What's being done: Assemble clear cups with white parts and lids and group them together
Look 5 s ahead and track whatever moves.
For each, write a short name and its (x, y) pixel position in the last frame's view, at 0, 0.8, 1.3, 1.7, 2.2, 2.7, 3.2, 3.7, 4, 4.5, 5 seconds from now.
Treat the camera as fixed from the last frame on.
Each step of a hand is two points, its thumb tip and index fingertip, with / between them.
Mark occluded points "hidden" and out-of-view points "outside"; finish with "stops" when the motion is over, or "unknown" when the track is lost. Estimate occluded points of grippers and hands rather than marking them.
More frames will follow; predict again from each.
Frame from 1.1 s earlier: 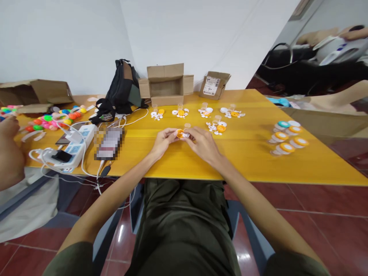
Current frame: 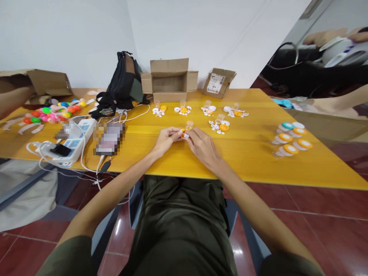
left hand: (186, 132)/(183, 133) (187, 133)/(186, 131) (184, 132)/(181, 133) (184, 133)/(181, 133) (184, 132)/(181, 133) (183, 132)/(180, 134) (184, 131)/(179, 134) (185, 129)/(178, 136) (184, 126)/(176, 136) stops
right hand: (184, 136)/(180, 136) (184, 136)/(179, 131) (183, 135)/(180, 131) (181, 135)/(179, 130) (181, 136)/(179, 130) (181, 136)/(178, 131) (180, 136)/(178, 131) (180, 135)/(178, 130) (178, 136)/(176, 132) stops

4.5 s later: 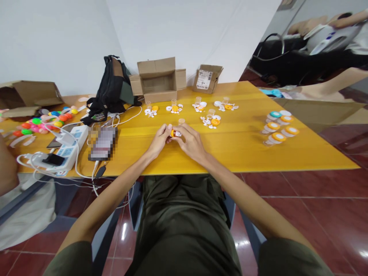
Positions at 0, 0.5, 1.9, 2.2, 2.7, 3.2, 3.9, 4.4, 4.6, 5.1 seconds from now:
orange and white lid: (173, 133) (173, 132) (174, 134) (174, 133) (174, 133) (174, 133) (174, 132) (167, 126) (168, 126) (171, 128)
small white printed insert: (178, 133) (178, 133) (180, 133) (180, 133) (180, 133) (179, 134) (180, 132) (171, 122) (173, 123) (176, 127)
left hand: (175, 123)/(169, 135) (175, 124)/(170, 134) (176, 128)/(173, 135) (176, 127)/(172, 131) (176, 129)/(174, 135) (175, 124)/(174, 135) (176, 126)/(175, 135) (169, 125)/(165, 124) (171, 127)/(167, 124) (177, 132)/(171, 127)
right hand: (173, 136)/(166, 132) (174, 135)/(168, 133) (174, 136)/(171, 133) (173, 135)/(171, 133) (173, 136)/(172, 134) (172, 137)/(171, 134) (172, 136)/(172, 132) (181, 127)/(174, 122) (182, 125)/(180, 122) (177, 131)/(178, 126)

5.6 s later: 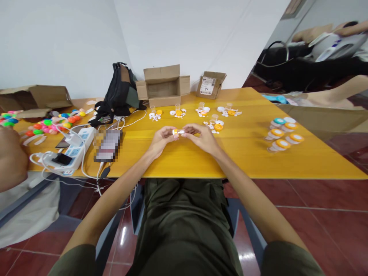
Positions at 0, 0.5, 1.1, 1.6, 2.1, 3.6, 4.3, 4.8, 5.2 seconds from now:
clear plastic cup: (184, 132) (183, 133) (182, 133) (182, 133) (183, 133) (184, 135) (182, 135) (177, 134) (175, 136)
right hand: (180, 135)/(181, 133) (180, 136)/(180, 134) (180, 136)/(180, 135) (180, 136)/(180, 135) (180, 132)/(181, 137) (182, 129)/(184, 141) (180, 133)/(176, 126) (179, 136)/(175, 129) (179, 133)/(177, 133)

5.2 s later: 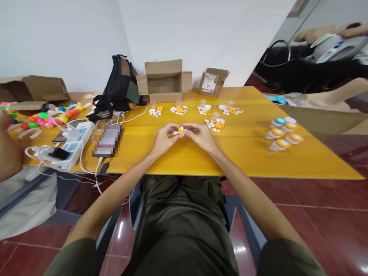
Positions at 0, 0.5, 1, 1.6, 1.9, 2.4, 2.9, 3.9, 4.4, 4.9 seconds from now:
orange and white lid: (181, 131) (182, 131) (220, 136) (299, 145) stops
clear plastic cup: (176, 133) (176, 131) (212, 138) (290, 150) stops
orange lid: (219, 125) (219, 125) (219, 125) (219, 125) (219, 125) (219, 125) (219, 125) (219, 125) (180, 135) (178, 134)
clear plastic cup: (216, 117) (216, 117) (216, 117) (216, 117) (216, 117) (210, 116) (188, 122) (194, 123) stops
bunch of small white parts: (211, 125) (211, 125) (211, 125) (211, 125) (211, 125) (206, 120) (184, 125) (176, 134) hidden hidden
left hand: (184, 135)/(181, 130) (183, 135)/(180, 128) (185, 141)/(183, 131) (181, 137)/(179, 132) (181, 135)/(178, 133) (179, 133)/(177, 131) (172, 129)/(174, 125) (178, 137)/(180, 134) (179, 138)/(183, 139) (177, 135)/(178, 138)
right hand: (179, 130)/(178, 130) (180, 129)/(179, 132) (214, 138)/(213, 134) (282, 143)/(296, 139) (254, 132)/(260, 122) (201, 119)/(205, 117) (180, 127)/(182, 124) (188, 128)/(187, 122) (195, 140)/(192, 140) (188, 137)/(187, 140)

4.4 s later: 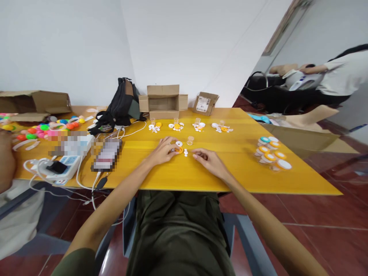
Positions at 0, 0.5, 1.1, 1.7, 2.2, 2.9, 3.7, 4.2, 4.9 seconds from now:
orange lid: (179, 150) (177, 149) (174, 145) (166, 137) (164, 135) (162, 140) hidden hidden (165, 141)
clear plastic cup: (190, 141) (190, 141) (190, 141) (190, 141) (197, 141) stops
white round disc: (179, 143) (179, 143) (179, 143) (179, 143) (179, 143) (179, 143) (194, 150) (194, 151) (193, 156)
left hand: (178, 153)/(181, 153) (175, 150)/(177, 153) (175, 144)/(173, 148) (166, 137)/(166, 139) (165, 136)/(162, 139) (166, 142)/(168, 141) (168, 145)/(171, 143) (170, 146)/(173, 145) (185, 157)/(188, 160)
right hand: (192, 155)/(189, 155) (185, 152)/(185, 155) (197, 139)/(195, 139) (197, 142)/(198, 143) (192, 142)/(190, 138) (177, 144)/(176, 146) (192, 152)/(190, 149) (192, 153)/(190, 151) (192, 159)/(188, 158)

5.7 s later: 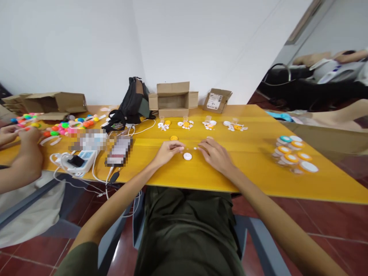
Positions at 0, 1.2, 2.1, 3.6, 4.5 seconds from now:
left hand: (185, 148)/(184, 148) (186, 155)/(189, 156) (188, 158)/(189, 157) (183, 154)/(184, 149) (174, 146)/(176, 143)
right hand: (199, 148)/(193, 149) (195, 150)/(191, 154) (194, 154)/(191, 157) (188, 148)/(185, 152) (187, 145)/(184, 149)

